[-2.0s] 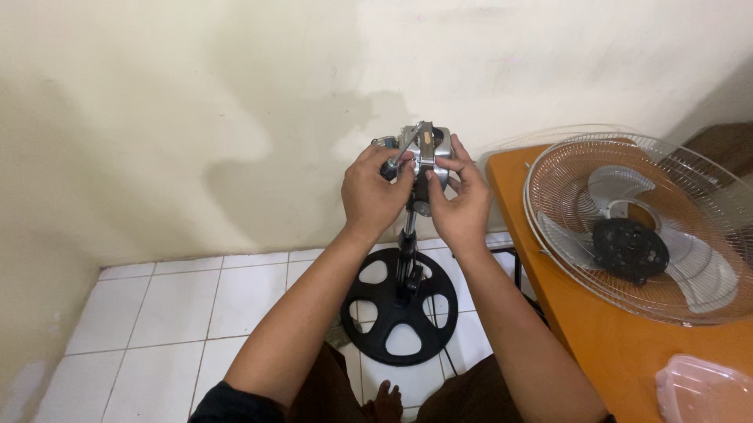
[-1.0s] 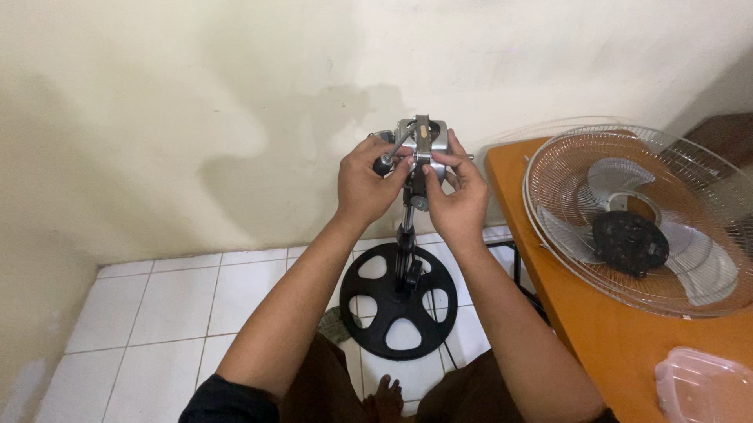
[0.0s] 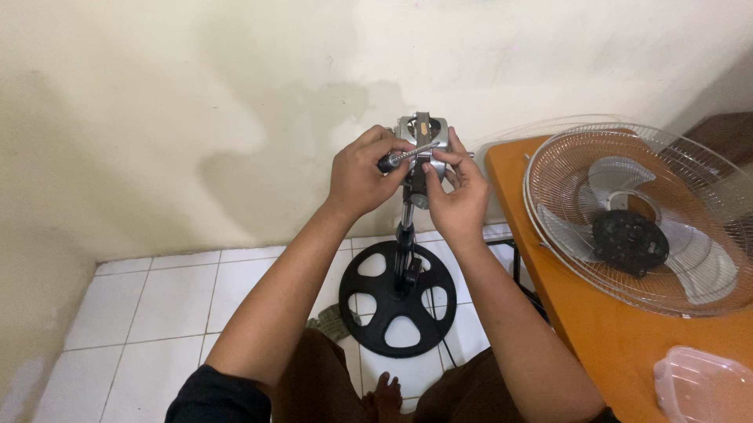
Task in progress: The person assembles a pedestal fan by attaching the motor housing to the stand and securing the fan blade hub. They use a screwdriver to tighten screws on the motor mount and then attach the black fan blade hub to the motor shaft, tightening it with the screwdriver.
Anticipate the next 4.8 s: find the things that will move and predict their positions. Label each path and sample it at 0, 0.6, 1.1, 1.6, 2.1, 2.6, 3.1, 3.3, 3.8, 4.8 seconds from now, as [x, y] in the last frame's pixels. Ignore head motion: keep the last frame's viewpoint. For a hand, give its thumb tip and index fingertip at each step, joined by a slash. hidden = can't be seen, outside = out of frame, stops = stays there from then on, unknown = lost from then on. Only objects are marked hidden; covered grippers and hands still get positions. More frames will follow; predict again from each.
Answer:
red and black screwdriver: [393, 160] [394, 159] [392, 158] [391, 160] [389, 158] [386, 146] [384, 148] [384, 147] [381, 146] [386, 151]

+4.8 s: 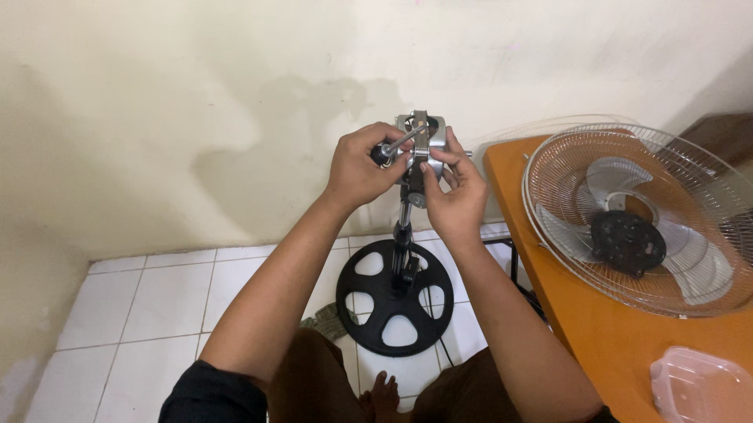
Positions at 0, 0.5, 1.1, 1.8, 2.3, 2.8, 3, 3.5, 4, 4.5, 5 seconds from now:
red and black screwdriver: [386, 150] [384, 149] [383, 147] [381, 146] [383, 148] [378, 146] [373, 143] [371, 138] [408, 220] [486, 205] [483, 194]
left hand: [407, 156]/[405, 140] [409, 155]/[406, 141] [410, 155]/[406, 142] [407, 152]/[403, 140] [409, 156]/[406, 139] [406, 157]/[401, 142] [403, 150]/[398, 140] [371, 137]/[378, 140] [404, 215]/[419, 208] [397, 172]/[382, 153] [407, 163]/[391, 150]
right hand: [426, 168]/[430, 154] [424, 168]/[428, 156] [425, 169]/[427, 156] [425, 168]/[428, 157] [424, 168]/[428, 155] [424, 168]/[427, 154] [425, 168]/[430, 153] [425, 172]/[437, 154] [427, 250]/[416, 230] [493, 226]/[489, 216] [493, 211]/[497, 196]

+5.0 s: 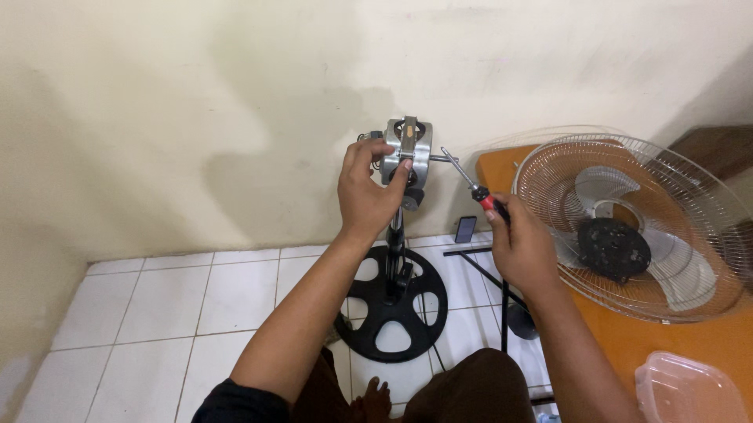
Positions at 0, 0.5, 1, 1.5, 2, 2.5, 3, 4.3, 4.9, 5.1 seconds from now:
red and black screwdriver: [481, 195] [473, 195] [476, 184] [478, 177] [482, 165] [483, 167] [484, 166] [480, 164] [487, 158] [486, 161]
right hand: [491, 212]/[495, 197] [484, 212]/[488, 197] [489, 198]/[494, 184] [491, 189]/[497, 174] [502, 181]/[498, 160] [500, 180]/[498, 160] [499, 179]/[505, 162] [509, 175]/[513, 165] [531, 156]/[525, 155] [532, 159]/[524, 163]

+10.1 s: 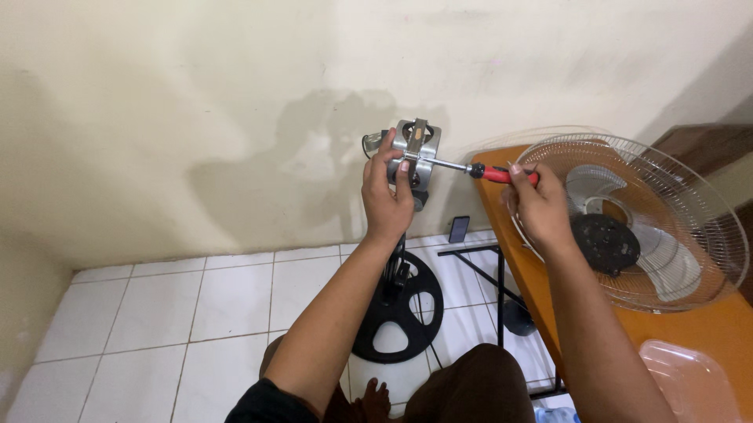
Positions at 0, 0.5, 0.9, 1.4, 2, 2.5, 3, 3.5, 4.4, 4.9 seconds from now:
red and black screwdriver: [478, 170] [476, 170] [477, 167] [475, 170] [473, 170] [477, 169] [474, 170] [474, 172] [484, 192] [584, 235]
left hand: [403, 163]/[401, 155] [402, 163]/[399, 159] [401, 166]/[397, 162] [403, 162]/[399, 158] [401, 163]/[398, 156] [403, 167]/[397, 149] [401, 167]/[390, 136] [401, 167]/[395, 148] [402, 170]/[400, 162] [414, 186]/[411, 177]
right hand: [516, 165]/[510, 175] [520, 164]/[506, 173] [518, 171]/[510, 166] [518, 175]/[514, 170] [514, 172]/[510, 179] [514, 169]/[516, 164] [504, 175]/[511, 171] [506, 173]/[506, 175] [518, 194]/[515, 200] [618, 267]/[600, 253]

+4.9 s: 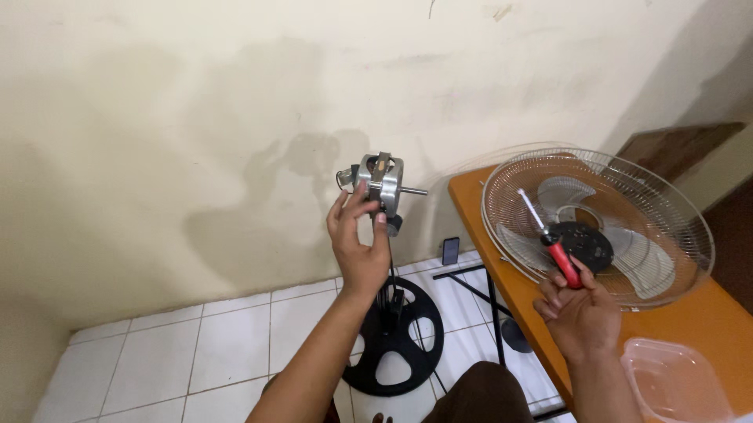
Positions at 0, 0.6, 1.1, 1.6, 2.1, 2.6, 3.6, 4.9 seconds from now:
red and black screwdriver: [551, 241] [586, 314] [591, 354] [589, 379] [584, 380] [584, 380] [588, 379] [598, 367]
small metal screw: hidden hidden hidden [631, 364] [631, 364] [633, 371] hidden [667, 364]
left hand: [381, 216]/[376, 208] [568, 335]/[574, 317] [597, 364]/[606, 354] [591, 395]/[599, 396] [591, 395]/[592, 390] [597, 394]/[593, 389] [602, 396]/[600, 391] [633, 387]/[629, 368]
right hand: [585, 268]/[567, 256] [606, 368]/[595, 341] [602, 418]/[605, 391] [681, 397]/[677, 389] [640, 382]/[623, 367] [637, 389]/[628, 379] [651, 406]/[655, 408] [663, 395]/[664, 382]

